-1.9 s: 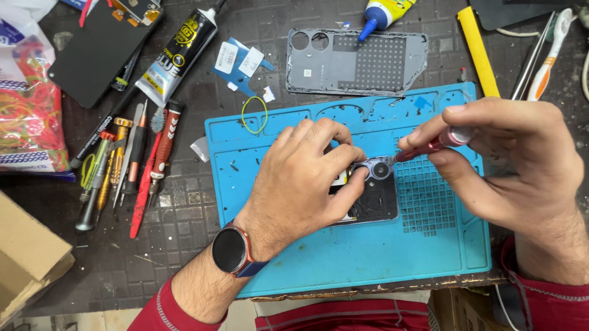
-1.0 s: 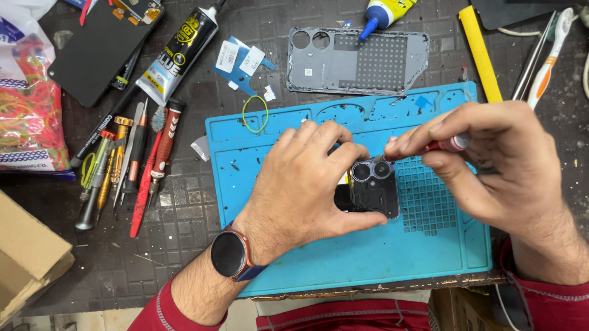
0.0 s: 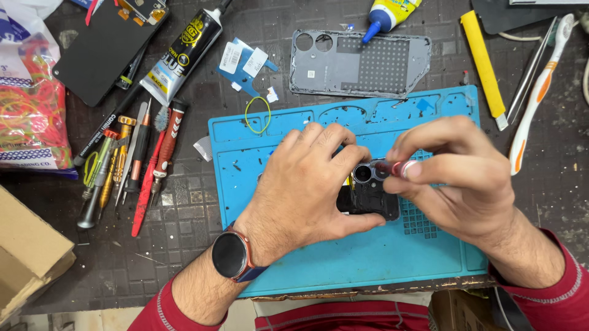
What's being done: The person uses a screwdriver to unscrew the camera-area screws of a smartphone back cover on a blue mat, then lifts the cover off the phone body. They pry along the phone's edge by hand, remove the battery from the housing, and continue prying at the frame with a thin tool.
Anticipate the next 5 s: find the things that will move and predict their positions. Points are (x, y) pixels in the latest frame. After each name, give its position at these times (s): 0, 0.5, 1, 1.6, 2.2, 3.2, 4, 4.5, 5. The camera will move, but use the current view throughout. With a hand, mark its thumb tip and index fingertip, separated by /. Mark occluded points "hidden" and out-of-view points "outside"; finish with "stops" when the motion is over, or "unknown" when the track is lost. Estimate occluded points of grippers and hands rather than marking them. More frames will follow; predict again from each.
red precision screwdriver: (394, 168) (416, 189) (415, 191) (424, 190) (409, 201) (376, 179) (390, 169) (403, 163) (403, 162)
left hand: (377, 222)/(359, 162) (389, 234)/(374, 174) (390, 237)/(377, 178) (385, 251)/(375, 188) (377, 248)/(361, 181) (362, 232)/(350, 170) (367, 227)/(356, 166) (371, 220)/(357, 168) (374, 220)/(360, 165)
right hand: (385, 180)/(410, 163) (408, 196)/(426, 186) (406, 202)/(435, 189) (427, 205)/(444, 186) (393, 210)/(412, 198) (370, 203)/(391, 176) (387, 192)/(409, 167) (408, 172)/(432, 145) (408, 171)/(430, 145)

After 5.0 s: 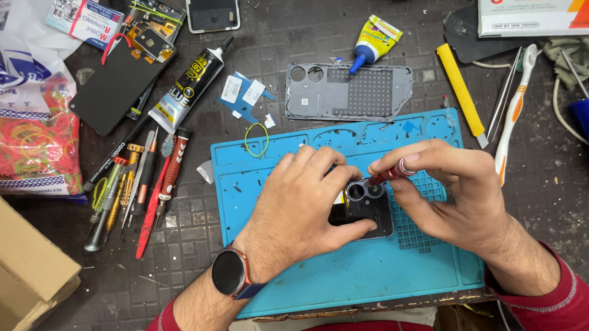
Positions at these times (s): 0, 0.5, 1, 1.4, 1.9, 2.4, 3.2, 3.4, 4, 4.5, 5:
red precision screwdriver: (390, 174) (396, 179) (393, 182) (390, 186) (394, 184) (380, 176) (386, 169) (404, 162) (387, 165) (373, 174) (365, 179)
left hand: (367, 229)/(352, 178) (369, 229)/(354, 177) (371, 229)/(354, 175) (368, 228)/(352, 174) (367, 227)/(350, 175) (363, 224)/(348, 172) (359, 220)/(346, 172) (349, 183)/(345, 170) (325, 142)/(328, 124) (335, 150)/(334, 135) (336, 154)/(336, 139)
right hand: (396, 183)/(411, 158) (386, 195)/(415, 178) (386, 205)/(408, 174) (380, 206)/(398, 184) (389, 186)/(404, 174) (383, 191)/(391, 174) (389, 180)/(416, 152) (407, 163)/(452, 137) (388, 173)/(421, 142) (369, 188)/(388, 168) (353, 191)/(373, 174)

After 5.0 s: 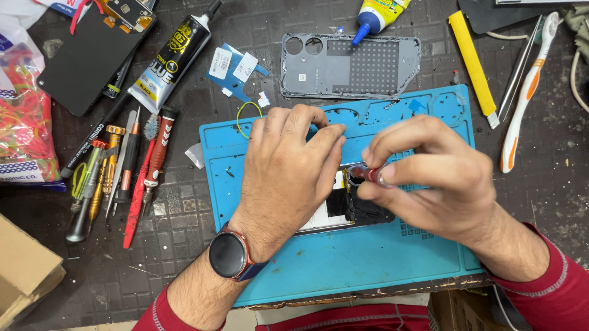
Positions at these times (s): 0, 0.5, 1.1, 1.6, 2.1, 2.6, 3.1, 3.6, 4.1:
red precision screwdriver: (372, 175) (371, 175) (374, 174) (372, 186) (371, 169) (373, 175) (394, 159) (380, 158) (407, 156)
left hand: (340, 146)/(340, 130) (335, 148)/(337, 130) (339, 162)/(337, 145) (337, 159)/(335, 143) (337, 157)/(333, 140) (336, 157)/(332, 142) (338, 182)/(342, 163) (311, 171)/(330, 153) (343, 169)/(341, 159)
right hand: (358, 186)/(383, 170) (361, 182)/(378, 167) (362, 197)/(386, 173) (365, 189)/(377, 190) (380, 178)/(396, 167) (366, 185)/(384, 175) (397, 162)/(438, 132) (385, 165)/(414, 136) (404, 154)/(457, 129)

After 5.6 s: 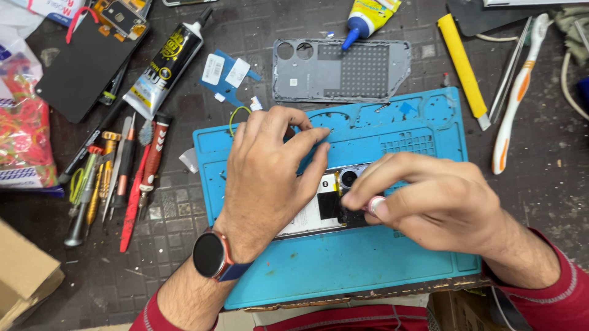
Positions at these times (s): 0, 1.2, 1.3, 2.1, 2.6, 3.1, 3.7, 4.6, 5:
red precision screwdriver: (372, 205) (367, 209) (368, 211) (367, 205) (369, 206) (367, 209) (376, 192) (390, 188) (373, 200)
left hand: (323, 149)/(323, 133) (340, 172)/(337, 156) (342, 177)/(339, 164) (338, 174)/(338, 160) (337, 172)/(337, 158) (335, 171)/(335, 158) (331, 184)/(341, 166) (320, 134)/(319, 124) (320, 130)/(316, 124)
right hand: (366, 208)/(378, 197) (368, 215)/(375, 208) (371, 218)/(382, 209) (367, 233)/(382, 213) (369, 208)/(377, 210) (368, 211)/(382, 221) (382, 197)/(385, 185) (400, 189)/(421, 165) (376, 209)/(384, 183)

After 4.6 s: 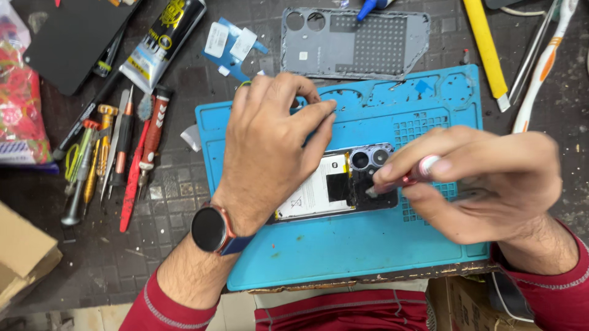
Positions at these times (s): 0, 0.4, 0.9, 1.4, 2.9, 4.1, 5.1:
red precision screwdriver: (405, 177) (385, 189) (383, 214) (388, 218) (380, 219) (383, 229) (389, 207)
left hand: (329, 119)/(329, 108) (329, 114)/(325, 108) (332, 115)/(325, 109) (328, 113)/(322, 107) (340, 131)/(334, 120) (342, 144)/(338, 129) (336, 158)/(344, 140)
right hand: (414, 179)/(441, 154) (387, 198)/(399, 172) (382, 230)/(397, 219) (390, 233)/(398, 233) (380, 230)/(396, 227) (380, 243)/(401, 244) (391, 210)/(395, 194)

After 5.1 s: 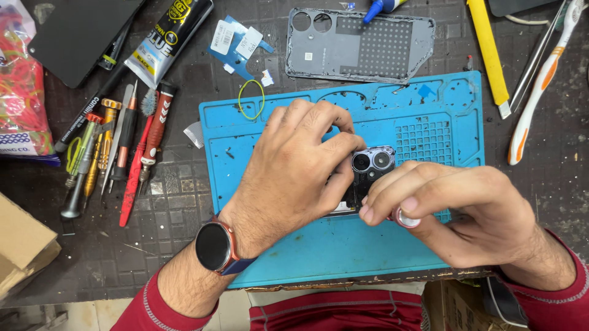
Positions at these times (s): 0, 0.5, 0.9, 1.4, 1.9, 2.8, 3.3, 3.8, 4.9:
red precision screwdriver: (398, 215) (383, 213) (385, 215) (386, 216) (389, 216) (389, 224) (389, 233) (385, 236) (408, 204)
left hand: (346, 163)/(354, 146) (353, 160)/(354, 146) (353, 159)/(352, 145) (354, 159)/(353, 145) (355, 159)/(354, 143) (355, 159)/(354, 142) (356, 159)/(354, 142) (361, 164)/(350, 146) (344, 210)/(348, 194)
right hand: (399, 218)/(404, 203) (389, 215)/(396, 205) (389, 223)/(397, 212) (389, 224)/(397, 213) (393, 224)/(403, 209) (389, 233)/(401, 229) (388, 236)/(407, 236) (388, 246)/(403, 247) (409, 202)/(411, 182)

